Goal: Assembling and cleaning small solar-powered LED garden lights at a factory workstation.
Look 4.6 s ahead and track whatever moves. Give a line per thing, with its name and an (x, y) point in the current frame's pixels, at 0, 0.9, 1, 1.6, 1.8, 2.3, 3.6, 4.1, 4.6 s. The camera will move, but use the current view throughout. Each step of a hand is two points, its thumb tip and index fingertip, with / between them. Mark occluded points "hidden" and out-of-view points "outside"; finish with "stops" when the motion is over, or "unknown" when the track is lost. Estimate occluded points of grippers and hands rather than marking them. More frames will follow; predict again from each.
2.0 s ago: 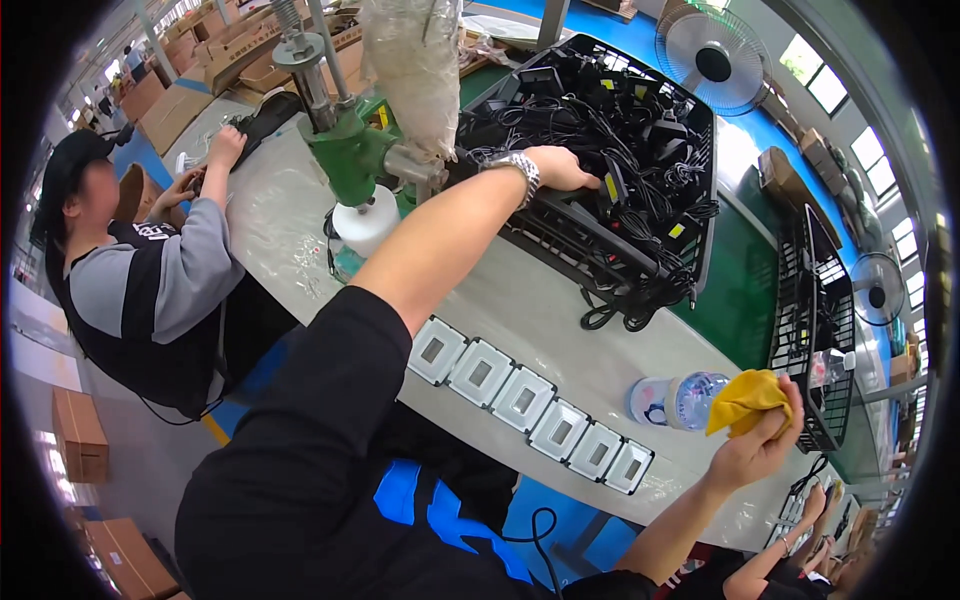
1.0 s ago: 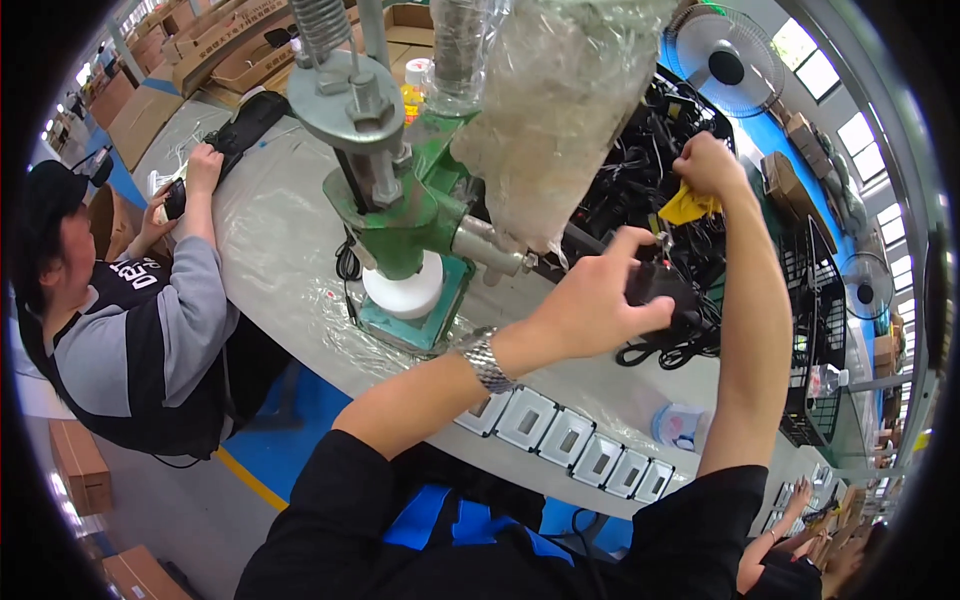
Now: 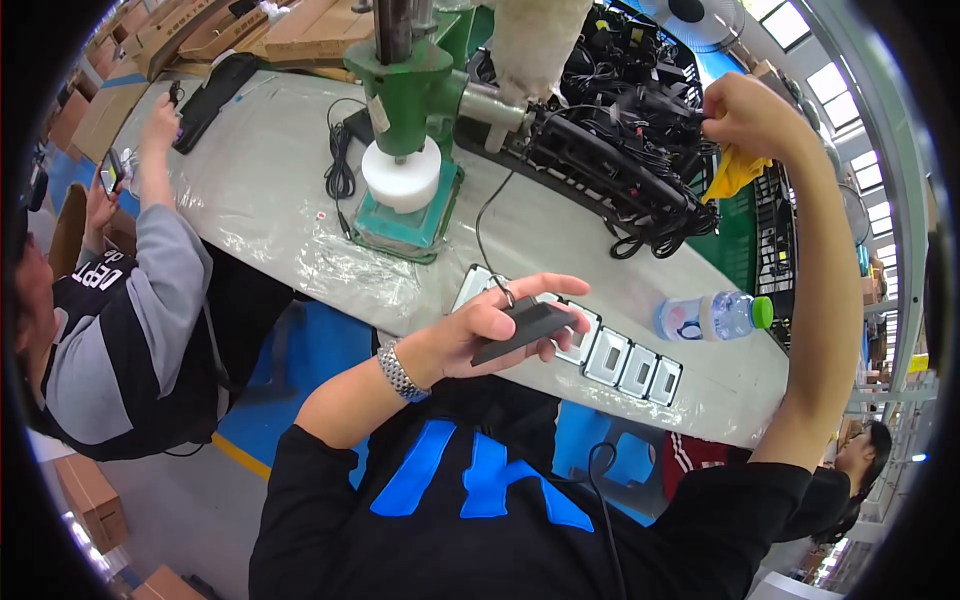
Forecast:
yellow cleaning cloth: (735, 172) (639, 169) (644, 172) (509, 327) (439, 301) (412, 305) (441, 329) (446, 319) (463, 328)
black LED light housing with cable: (523, 328) (496, 453) (499, 448) (402, 421) (369, 329) (405, 307) (427, 315) (428, 322) (449, 313)
left hand: (506, 327)/(582, 283) (464, 441)/(540, 438) (467, 458)/(541, 436) (361, 431)/(471, 381) (344, 364)/(387, 297) (378, 326)/(425, 276) (401, 328)/(440, 304) (399, 337)/(454, 303) (418, 320)/(474, 296)
right hand: (713, 126)/(718, 120) (618, 122)/(617, 107) (627, 128)/(628, 116) (488, 290)/(489, 275) (427, 265)/(420, 242) (421, 313)/(409, 295) (448, 336)/(438, 321) (451, 344)/(442, 328) (474, 351)/(465, 329)

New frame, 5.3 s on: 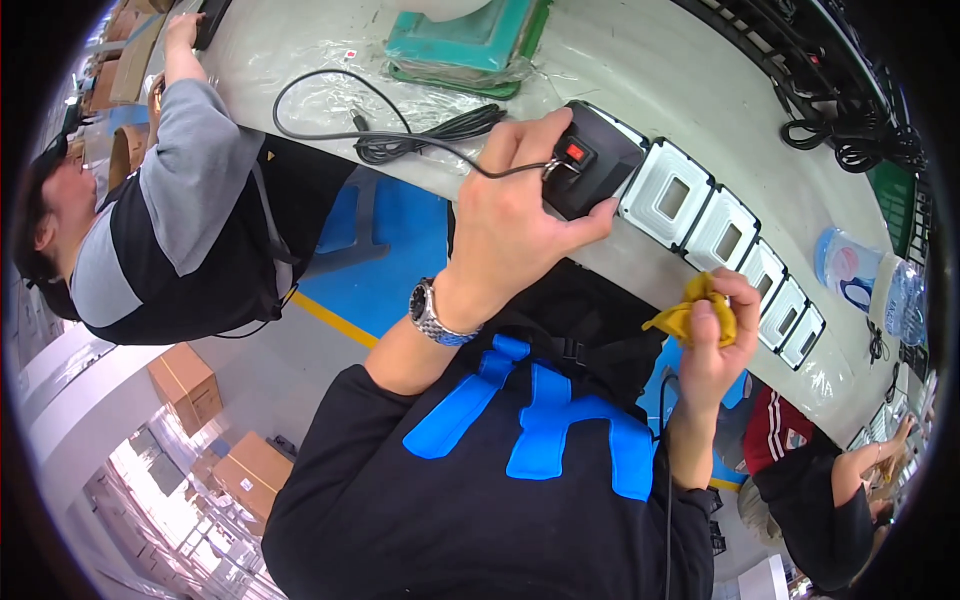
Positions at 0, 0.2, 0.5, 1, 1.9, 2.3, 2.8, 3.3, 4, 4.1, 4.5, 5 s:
yellow cleaning cloth: (694, 315) (667, 316) (655, 318) (640, 304) (610, 158) (616, 153) (624, 135) (725, 340) (677, 343) (680, 343) (673, 350) (809, 419)
black LED light housing with cable: (588, 162) (595, 157) (594, 156) (592, 153) (567, 153) (571, 154) (592, 140) (570, 110) stops
left hand: (597, 203)/(568, 116) (608, 189)/(595, 109) (607, 182)/(589, 114) (606, 181)/(586, 111) (568, 196)/(567, 115) (573, 195)/(559, 125) (597, 191)/(563, 132) (651, 243)/(654, 173) outside outside unknown
right hand: (703, 308)/(720, 284) (655, 314)/(668, 293) (639, 314)/(653, 293) (619, 304)/(631, 265) (625, 179)/(597, 111) (622, 185)/(589, 111) (640, 168)/(618, 111) (728, 359)/(735, 317) (675, 354)/(681, 324) (679, 351)/(683, 322) (675, 356)/(680, 330) (790, 437)/(833, 410)

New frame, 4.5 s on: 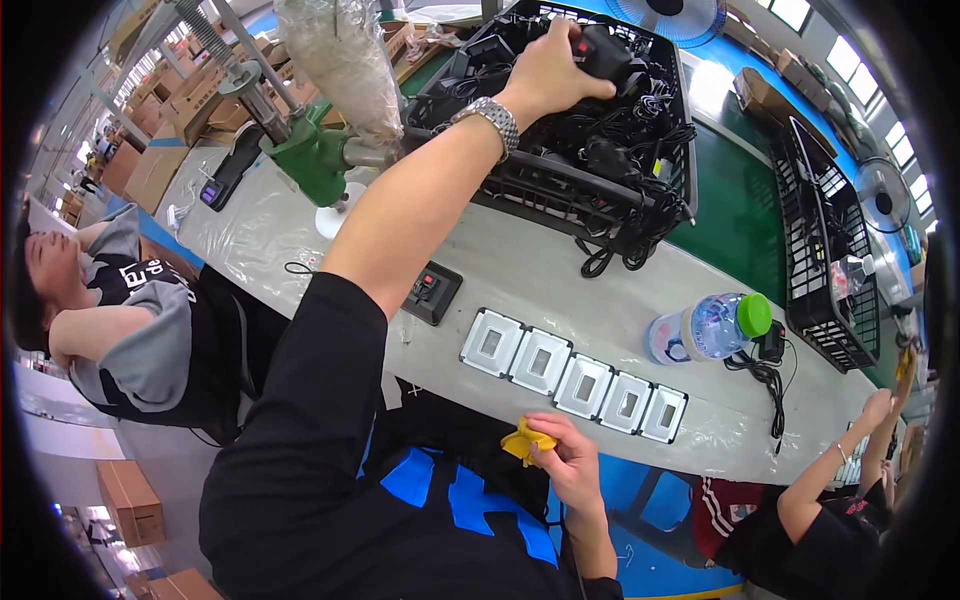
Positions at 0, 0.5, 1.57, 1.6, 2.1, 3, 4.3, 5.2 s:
yellow cleaning cloth: (526, 439) (609, 428) (435, 361) (440, 351) (432, 375) (558, 426) (428, 427) (465, 451)
black LED light housing with cable: (603, 55) (509, 157) (419, 364) (417, 361) (442, 365) (423, 370) (421, 409) (399, 415)
left hand: (613, 95)/(570, 34) (429, 151)/(547, 112) (387, 352)/(436, 330) (385, 349)/(436, 327) (403, 343)/(446, 331) (367, 331)/(461, 345) (397, 389)/(459, 389) (367, 402)/(445, 389)
right hand: (531, 445)/(527, 424) (599, 447)/(631, 414) (451, 375)/(431, 357) (455, 362)/(435, 340) (449, 383)/(431, 366) (567, 424)/(574, 403) (451, 444)/(429, 408) (466, 462)/(426, 412)

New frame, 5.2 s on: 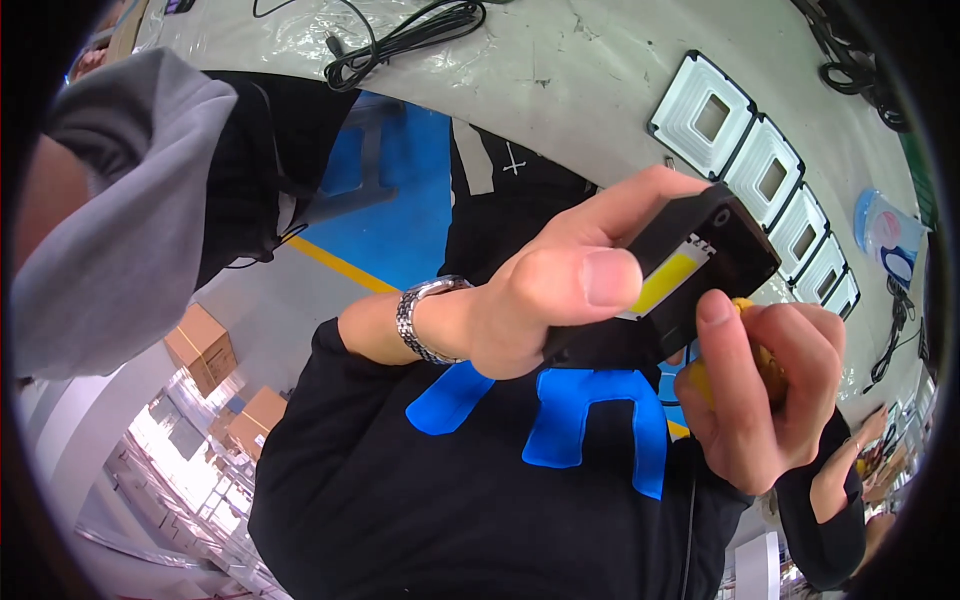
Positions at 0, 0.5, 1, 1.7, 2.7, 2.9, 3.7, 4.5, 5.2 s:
yellow cleaning cloth: (750, 364) (747, 363) (722, 374) (732, 375) (650, 250) (646, 247) (630, 251) (681, 204) (666, 142)
black LED light housing with cable: (667, 280) (671, 306) (648, 315) (648, 305) (651, 99) (646, 92) (645, 106) (637, 107) (647, 87)
left hand: (626, 263)/(733, 224) (616, 328)/(744, 252) (586, 337)/(718, 256) (620, 329)/(723, 256) (688, 135)/(689, 62) (687, 129)/(682, 53) (674, 142)/(677, 72) (638, 141)/(662, 58) (631, 128)/(657, 51)
right hand: (705, 348)/(724, 284) (692, 359)/(709, 284) (667, 348)/(670, 303) (677, 340)/(697, 314) (641, 249)/(675, 176) (635, 251)/(669, 171) (615, 256)/(660, 170) (673, 216)/(697, 123) (635, 150)/(665, 57)

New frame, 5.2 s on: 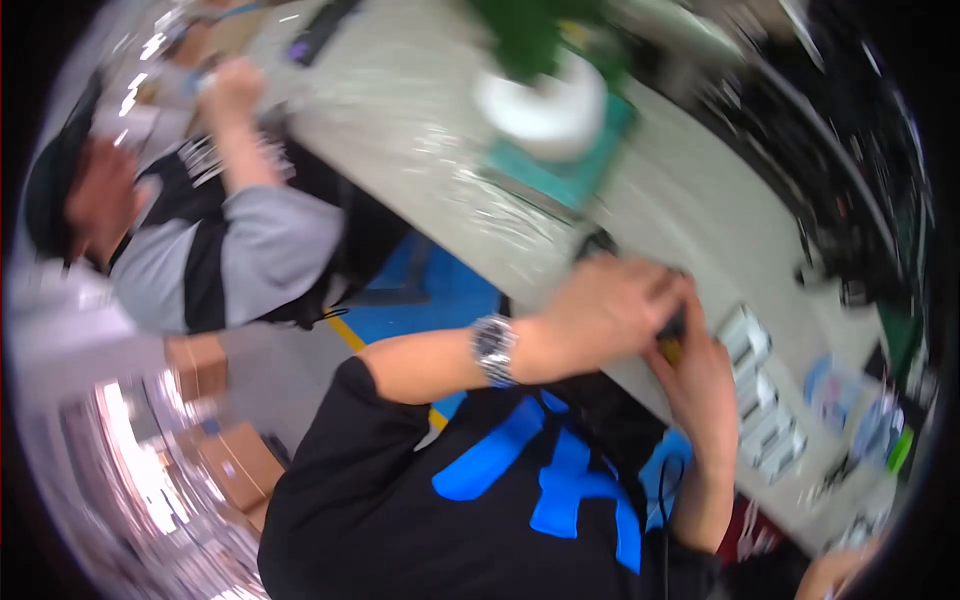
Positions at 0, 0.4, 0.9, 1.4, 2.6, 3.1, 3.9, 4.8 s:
yellow cleaning cloth: (670, 348) (665, 377) (675, 400) (644, 421) (663, 435) hidden hidden (380, 239)
black LED light housing with cable: (667, 312) (669, 316) (663, 310) (599, 242) (375, 134) stops
white reflector cover with black rim: (742, 339) (742, 339) (742, 339) (742, 339) (742, 339) (742, 339) (716, 358) (653, 270)
white reflector cover with black rim: (754, 393) (754, 393) (754, 393) (754, 393) (754, 393) (754, 393) (732, 395) hidden
white reflector cover with black rim: (768, 427) (768, 427) (768, 427) (768, 427) (768, 427) (766, 430) (761, 433) (697, 333)
white reflector cover with black rim: (780, 453) (780, 453) (780, 453) (780, 453) (780, 453) (780, 453) (777, 456) (735, 366)
left hand: (649, 336)/(682, 285) (638, 347)/(662, 302) (631, 339)/(675, 292) (565, 296)/(585, 237) (592, 444)/(614, 444) (560, 378)/(564, 340) (693, 412)/(760, 362) (670, 365)/(717, 309)
right hand: (647, 351)/(689, 281) (668, 357)/(701, 286) (676, 373)/(697, 331) (652, 394)/(669, 338) (655, 418)/(663, 374) (751, 451)/(804, 418) (742, 464)/(800, 449) (719, 385)/(762, 343)

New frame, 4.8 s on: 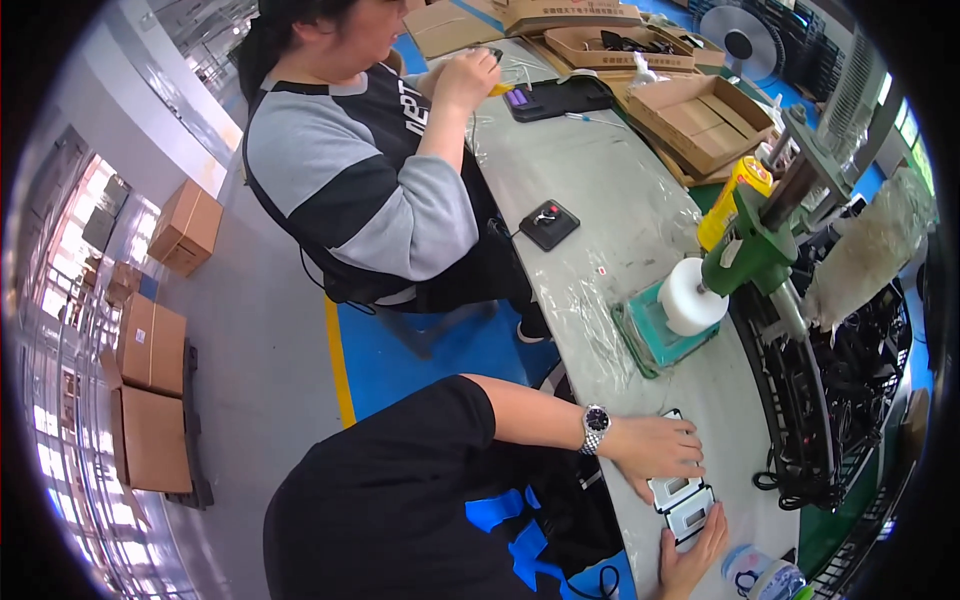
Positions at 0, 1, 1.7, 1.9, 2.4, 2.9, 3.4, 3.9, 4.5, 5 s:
yellow cleaning cloth: (497, 90) (497, 90) (497, 90) (497, 90) (497, 90) (497, 90) (497, 90) (497, 90) (578, 350) (815, 595)
white reflector cover with black rim: (675, 484) (700, 515) stops
white reflector cover with black rim: (691, 514) (702, 548) stops

